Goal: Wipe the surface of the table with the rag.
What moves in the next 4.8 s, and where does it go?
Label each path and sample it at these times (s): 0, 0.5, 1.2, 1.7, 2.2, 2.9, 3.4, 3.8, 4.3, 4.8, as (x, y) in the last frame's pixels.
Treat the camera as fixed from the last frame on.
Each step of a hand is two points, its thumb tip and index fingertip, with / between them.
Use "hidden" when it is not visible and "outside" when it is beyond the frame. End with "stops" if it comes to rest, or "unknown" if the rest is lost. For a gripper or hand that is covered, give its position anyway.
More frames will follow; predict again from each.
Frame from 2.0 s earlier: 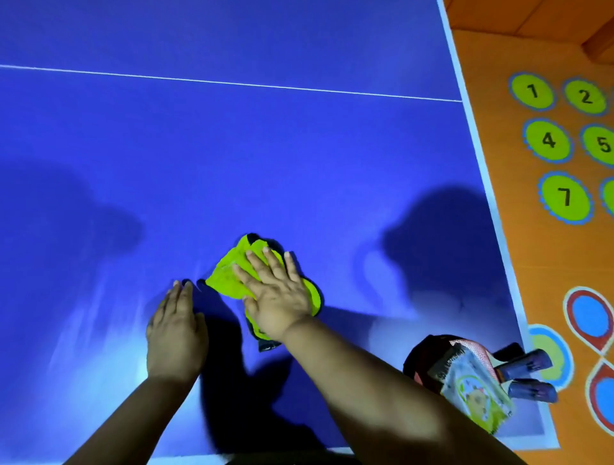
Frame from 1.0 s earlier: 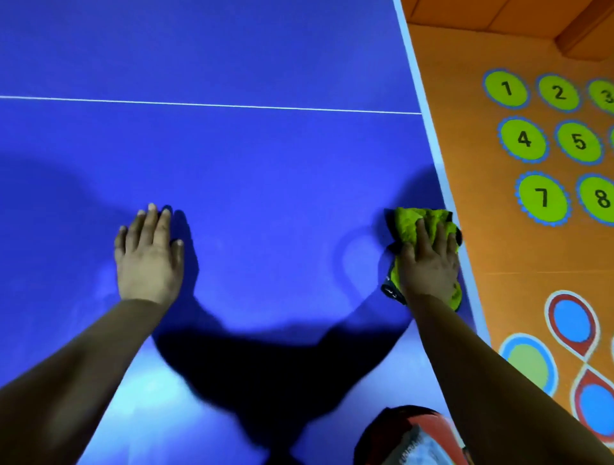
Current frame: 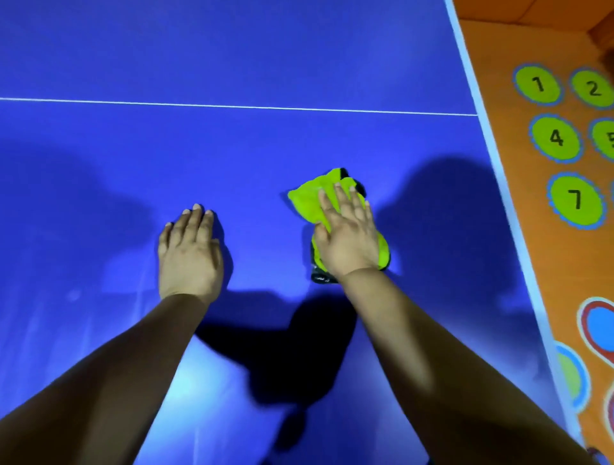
lime green rag with black trim: (341, 224) (477, 209) (247, 182) (433, 168) (323, 166) (341, 125) (461, 142) (488, 212) (424, 284) (339, 294)
left hand: (211, 241)/(204, 216) (219, 241)/(208, 217) (214, 240)/(205, 217) (217, 237)/(207, 216) (216, 239)/(206, 216) (214, 237)/(205, 215) (217, 236)/(206, 215) (214, 239)/(205, 217) (214, 243)/(205, 218) (179, 239)/(181, 208)
right hand: (322, 225)/(324, 194) (456, 200)/(472, 179) (224, 184)/(222, 152) (418, 161)/(428, 145) (301, 160)/(310, 136) (329, 116)/(341, 96) (448, 136)/(468, 123) (474, 203)/(496, 191) (400, 267)/(429, 249) (314, 276)/(347, 250)

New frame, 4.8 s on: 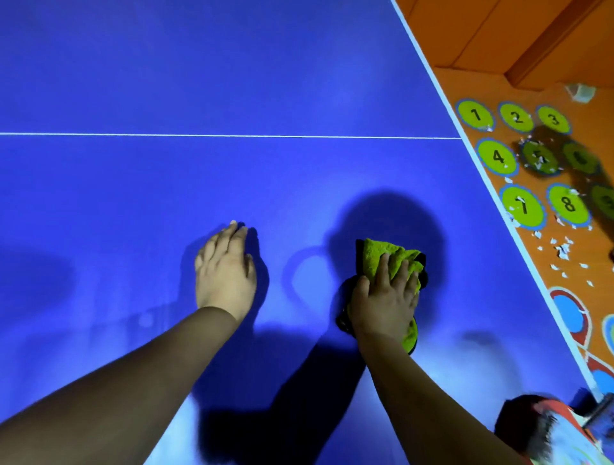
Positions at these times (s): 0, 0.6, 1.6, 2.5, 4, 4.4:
lime green rag with black trim: (389, 290) (166, 262) (258, 199) (117, 186) outside outside
left hand: (243, 255)/(241, 226) outside outside outside outside outside
right hand: (364, 277)/(389, 252) (135, 249)/(164, 216) (231, 186)/(256, 173) (92, 187)/(114, 163) outside outside

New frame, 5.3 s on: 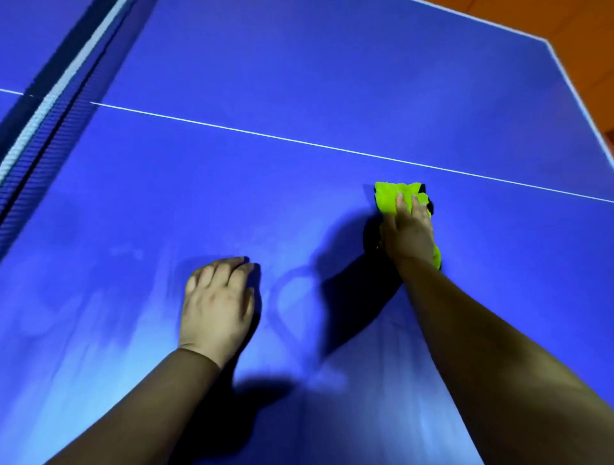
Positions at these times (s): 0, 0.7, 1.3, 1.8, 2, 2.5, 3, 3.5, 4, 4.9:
lime green rag with black trim: (406, 223) (169, 192) (55, 252) (314, 255) (399, 271) (456, 359) (166, 283) outside (214, 366) outside
left hand: (245, 289)/(242, 268) (23, 339)/(25, 311) (19, 374)/(33, 342) (253, 372)/(255, 348) (320, 385)/(321, 360) (297, 420)/(300, 386) outside outside outside/(79, 464) outside
right hand: (391, 219)/(404, 199) (136, 187)/(154, 160) (21, 269)/(6, 227) (299, 267)/(305, 239) (384, 277)/(390, 248) (431, 348)/(452, 319) (119, 284)/(140, 246) outside (181, 381)/(194, 333) outside/(391, 449)

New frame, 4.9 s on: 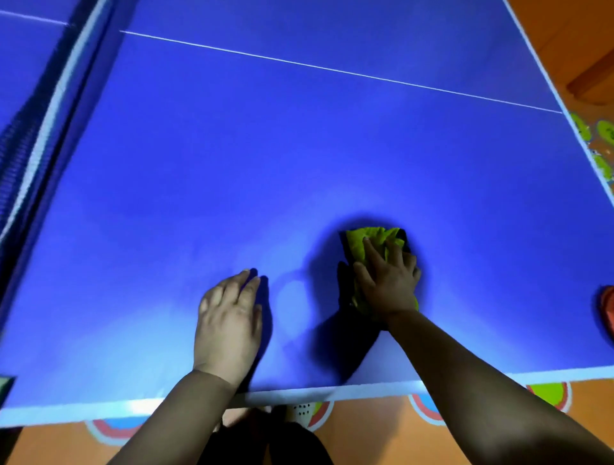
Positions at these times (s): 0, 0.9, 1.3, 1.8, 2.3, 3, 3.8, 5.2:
lime green rag with black trim: (381, 271) (55, 265) (179, 285) (382, 277) (332, 326) (44, 326) (276, 363) (289, 402)
left hand: (255, 305)/(252, 282) outside (108, 377)/(113, 349) (274, 355)/(274, 330) (136, 387)/(143, 352) outside outside (219, 392)/(231, 360)
right hand: (356, 262)/(365, 242) (9, 278)/outside (161, 289)/(155, 253) (368, 276)/(373, 249) (299, 314)/(320, 283) (6, 342)/outside (245, 352)/(272, 318) (267, 419)/(262, 360)

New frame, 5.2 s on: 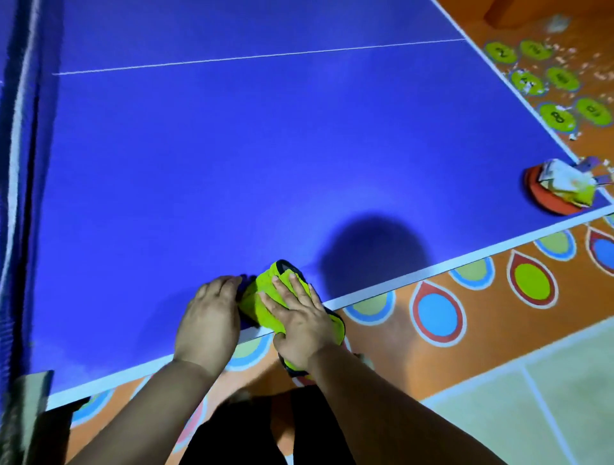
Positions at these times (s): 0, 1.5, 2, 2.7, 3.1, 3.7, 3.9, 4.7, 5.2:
lime green rag with black trim: (291, 314) (465, 245) (414, 197) (397, 225) (397, 223) (390, 229) (365, 238) (492, 207) (437, 174)
left hand: (228, 305)/(235, 290) (429, 224)/(427, 216) (397, 213)/(409, 206) (326, 234)/(332, 229) (328, 222)/(333, 218) (315, 213)/(322, 210) (305, 218)/(311, 213) (431, 178)/(434, 177) (406, 160)/(398, 154)
right hand: (278, 331)/(260, 288) (450, 225)/(456, 213) (442, 205)/(430, 202) (378, 230)/(371, 208) (382, 220)/(374, 206) (356, 234)/(358, 210) (335, 253)/(334, 221) (473, 210)/(466, 188) (431, 185)/(411, 170)

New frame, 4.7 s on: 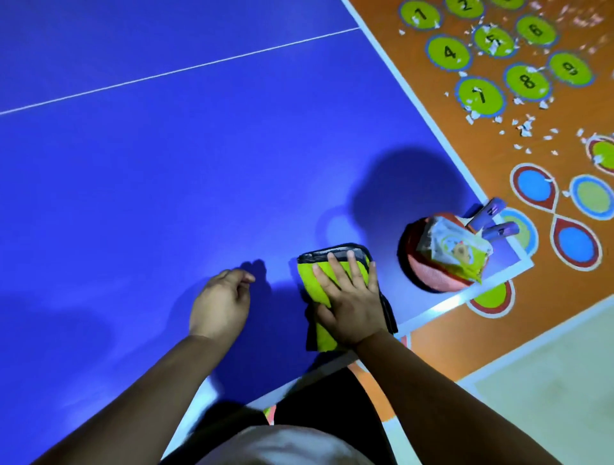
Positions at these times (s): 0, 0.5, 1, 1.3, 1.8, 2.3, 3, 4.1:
lime green rag with black trim: (343, 297) (279, 252) (347, 149) (411, 141) (367, 182) (251, 256) (311, 151) (207, 157)
left hand: (241, 284)/(251, 277) (211, 256)/(208, 244) (287, 223)/(276, 212) (309, 222)/(303, 213) (266, 230)/(265, 218) (162, 254)/(169, 240) (224, 184)/(229, 175) (150, 210)/(150, 201)
right hand: (317, 307)/(316, 269) (264, 274)/(239, 255) (333, 149)/(324, 126) (391, 139)/(400, 116) (337, 183)/(354, 156) (214, 272)/(230, 240) (290, 147)/(295, 128) (181, 166)/(163, 139)

